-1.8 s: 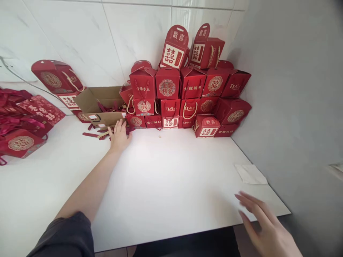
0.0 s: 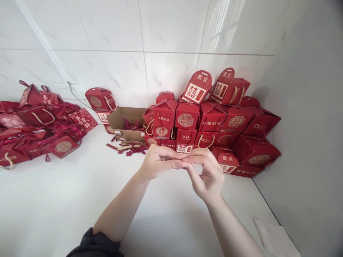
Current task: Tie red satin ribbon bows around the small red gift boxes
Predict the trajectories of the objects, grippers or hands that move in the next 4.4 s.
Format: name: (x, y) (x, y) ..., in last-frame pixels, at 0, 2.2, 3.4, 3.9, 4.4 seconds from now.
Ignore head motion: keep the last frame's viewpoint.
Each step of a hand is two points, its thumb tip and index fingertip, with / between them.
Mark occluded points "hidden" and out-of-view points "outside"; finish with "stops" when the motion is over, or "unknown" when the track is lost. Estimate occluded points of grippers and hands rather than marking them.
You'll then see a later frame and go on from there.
small red gift box with rounded flaps: hidden (132, 121) (180, 180) (182, 175) (179, 175)
left hand: (184, 168)/(186, 157) (121, 120)/(117, 131) (174, 171)/(187, 170) (181, 167)/(184, 166) (180, 168)/(183, 167)
right hand: (187, 164)/(186, 164) (203, 234)/(199, 232) (188, 193)/(187, 186) (188, 183)/(186, 179) (189, 181)/(191, 179)

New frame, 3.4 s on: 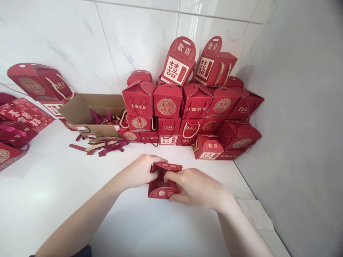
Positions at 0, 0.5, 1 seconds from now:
left hand: (156, 173)/(171, 168) (164, 166)/(168, 163) (163, 168)/(166, 165)
right hand: (173, 197)/(172, 188) (173, 184)/(170, 179) (174, 181)/(175, 178)

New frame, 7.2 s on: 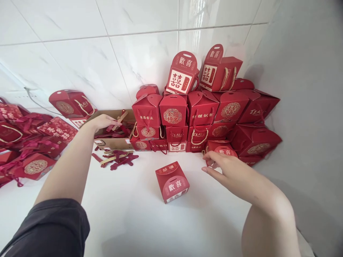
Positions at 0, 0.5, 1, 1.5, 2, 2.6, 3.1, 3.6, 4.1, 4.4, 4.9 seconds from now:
red satin ribbon: hidden hidden (127, 148) (118, 121) (182, 177) (203, 176) (238, 176) (236, 179) (216, 193) (179, 163) (206, 195)
right hand: (206, 166)/(204, 162) (203, 168)/(200, 164) (204, 179)/(201, 173) (204, 188)/(199, 182) (184, 188)/(178, 166) (240, 159)/(239, 162) (308, 141)/(319, 137) (325, 131)/(328, 129) (242, 133)/(251, 125) (213, 198)/(189, 202) (212, 194)/(196, 165)

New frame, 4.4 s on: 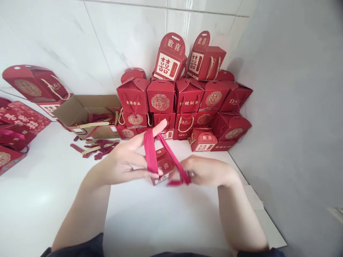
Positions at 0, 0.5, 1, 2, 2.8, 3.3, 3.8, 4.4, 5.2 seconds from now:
red satin ribbon: (165, 145) (188, 169) (162, 151) (170, 146) (181, 160) (174, 166) (173, 184) (162, 193) (161, 188)
left hand: (153, 174)/(161, 175) (181, 205)/(175, 203) (152, 185)/(155, 183) (161, 180)/(165, 178) (171, 144)/(171, 155) (166, 155)/(160, 158) (157, 156)/(157, 157) (159, 158)/(161, 160) (160, 153)/(162, 153)
right hand: (195, 174)/(174, 179) (193, 165)/(180, 142) (179, 145)/(173, 157) (208, 134)/(195, 132) (181, 154)/(181, 162) (173, 170)/(175, 164) (171, 163)/(169, 153) (167, 170)/(168, 157) (164, 158)/(161, 159)

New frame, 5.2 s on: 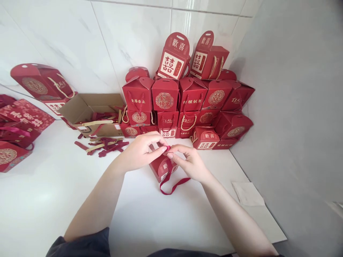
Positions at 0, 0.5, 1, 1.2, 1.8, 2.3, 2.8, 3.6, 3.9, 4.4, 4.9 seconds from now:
small red gift box with rounded flaps: (162, 167) (160, 165) (160, 166) (160, 167) (163, 163) (161, 164) (162, 166) (172, 163) (174, 162) stops
red satin ribbon: (167, 182) (165, 181) (168, 183) (168, 184) (172, 163) (172, 163) (172, 161) (182, 159) (183, 159) (179, 154) (176, 156)
left hand: (165, 149)/(167, 149) (155, 148)/(153, 152) (156, 150)/(151, 156) (159, 144)/(156, 150) (132, 138)/(130, 137) (160, 161)/(153, 156) (145, 153)/(137, 157) (162, 163)/(156, 164) (164, 160)/(160, 164) (161, 156)/(156, 161) (158, 166)/(148, 164)
right hand: (170, 153)/(167, 155) (161, 145)/(160, 152) (158, 147)/(156, 153) (158, 148)/(155, 153) (186, 156)/(184, 160) (180, 162)/(174, 174) (184, 162)/(189, 167) (183, 158)/(184, 161) (186, 161)/(190, 162) (192, 155)/(190, 150) (203, 153)/(194, 145)

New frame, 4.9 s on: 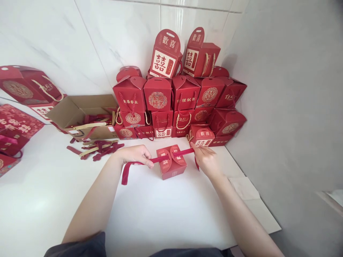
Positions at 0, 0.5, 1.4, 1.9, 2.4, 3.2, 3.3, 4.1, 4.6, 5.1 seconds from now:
small red gift box with rounded flaps: (171, 162) (172, 162) (174, 168) stops
red satin ribbon: (173, 156) (172, 154) (167, 135) (182, 132) (182, 130) (180, 136) (180, 136) (180, 146) (177, 152) (187, 153)
left hand: (154, 167)/(144, 166) (144, 162)/(137, 168) (171, 120)/(166, 106) (190, 119)/(186, 119) (187, 115)/(179, 115) (171, 160)/(177, 147) (172, 159)/(177, 147) (176, 163)/(178, 162) (176, 163)/(178, 162) (179, 159)/(179, 163)
right hand: (199, 152)/(190, 144) (216, 144)/(211, 137) (204, 113)/(213, 90) (196, 104)/(191, 98) (195, 101)/(190, 106) (191, 109)/(199, 124) (191, 110)/(198, 124) (187, 129)/(185, 131) (176, 157)/(172, 152) (200, 149)/(201, 149)

